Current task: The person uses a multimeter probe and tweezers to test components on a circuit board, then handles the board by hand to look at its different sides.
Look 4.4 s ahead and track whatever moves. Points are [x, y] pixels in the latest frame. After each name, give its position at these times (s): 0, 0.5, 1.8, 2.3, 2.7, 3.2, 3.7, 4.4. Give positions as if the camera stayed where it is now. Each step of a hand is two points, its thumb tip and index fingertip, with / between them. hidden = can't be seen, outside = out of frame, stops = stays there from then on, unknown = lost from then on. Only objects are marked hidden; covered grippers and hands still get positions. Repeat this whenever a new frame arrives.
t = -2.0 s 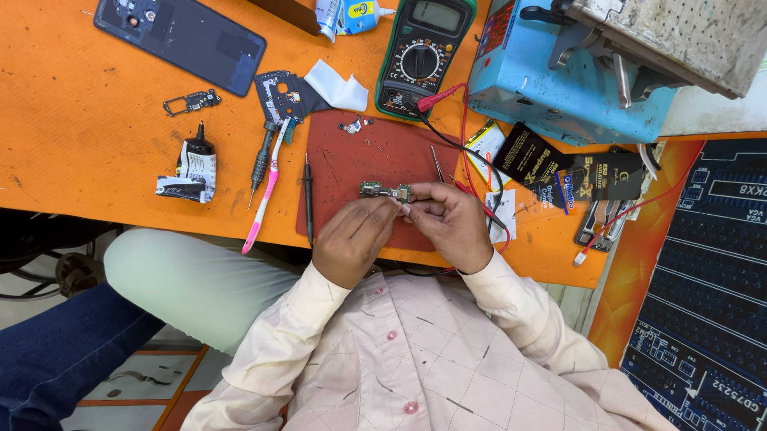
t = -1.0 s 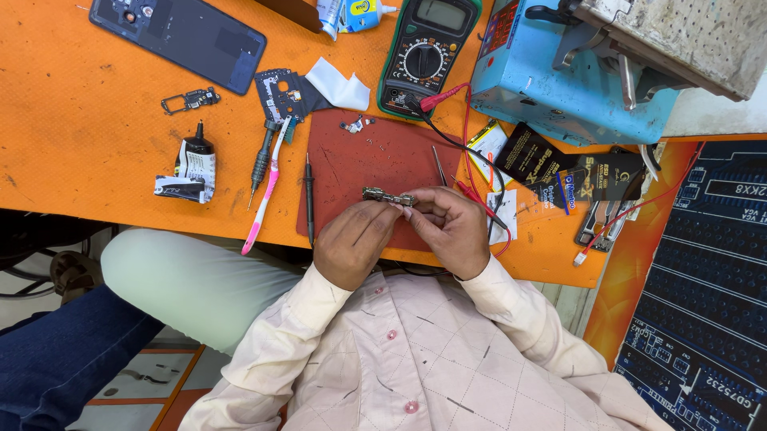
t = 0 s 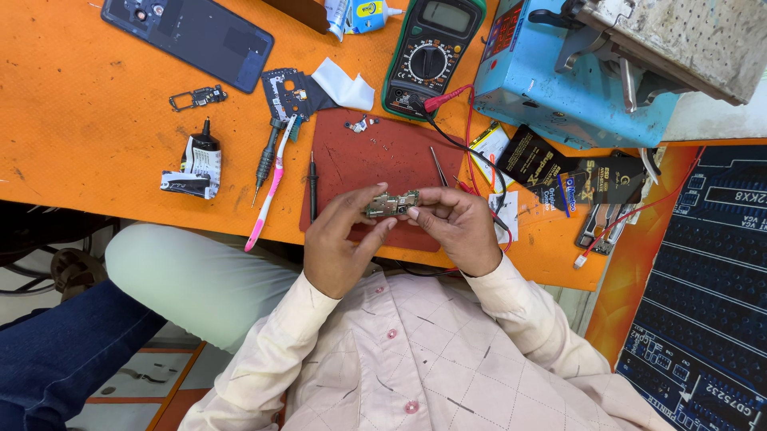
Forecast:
small green circuit board: [391, 205] [389, 207] [390, 208] [381, 194] stops
metal tweezers: [442, 180] [442, 180] [442, 180] [442, 180] [442, 180] [446, 184] [444, 197] [459, 228]
left hand: [390, 223]/[381, 184] [387, 220]/[377, 189] [389, 220]/[381, 192] [377, 216]/[368, 176] [345, 203]/[340, 172] [313, 213]/[319, 190] [366, 223]/[360, 202] [397, 232]/[392, 213]
right hand: [416, 213]/[412, 197] [414, 218]/[409, 201] [416, 217]/[412, 200] [423, 208]/[415, 184] [451, 201]/[450, 186] [448, 201]/[459, 182] [448, 211]/[449, 196] [431, 234]/[430, 226]

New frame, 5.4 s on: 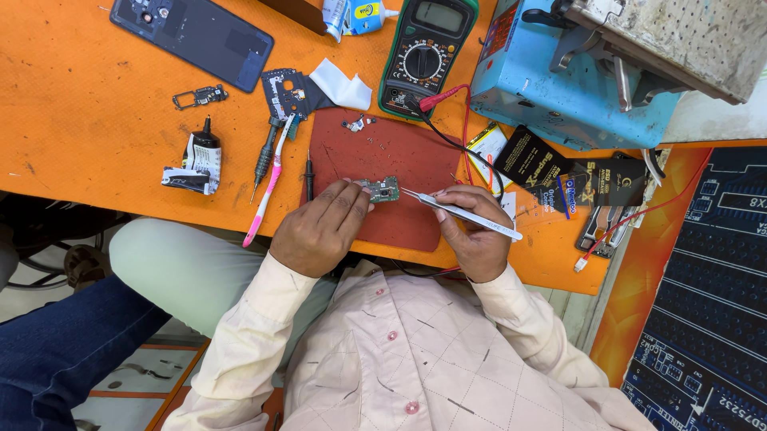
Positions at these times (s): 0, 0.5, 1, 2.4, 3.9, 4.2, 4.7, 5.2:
metal tweezers: [463, 214] [454, 216] [447, 222] [571, 217] [452, 202] [422, 199] [409, 198] [406, 207]
red multimeter probe: [461, 184] [461, 184] [461, 184] [465, 193] [347, 192] [345, 202] [344, 222] [337, 232]
left hand: [354, 213]/[361, 189] [356, 212]/[361, 189] [364, 209]/[360, 188] [467, 218]/[472, 202] [355, 205]/[358, 191] [360, 199]/[364, 188] [358, 215]/[357, 202] [367, 222]/[360, 209]
right hand: [437, 212]/[441, 199] [427, 215]/[430, 203] [423, 218]/[430, 206] [550, 206]/[558, 199] [433, 203]/[426, 188] [405, 207]/[405, 190] [399, 204]/[401, 197] [398, 209]/[397, 194]

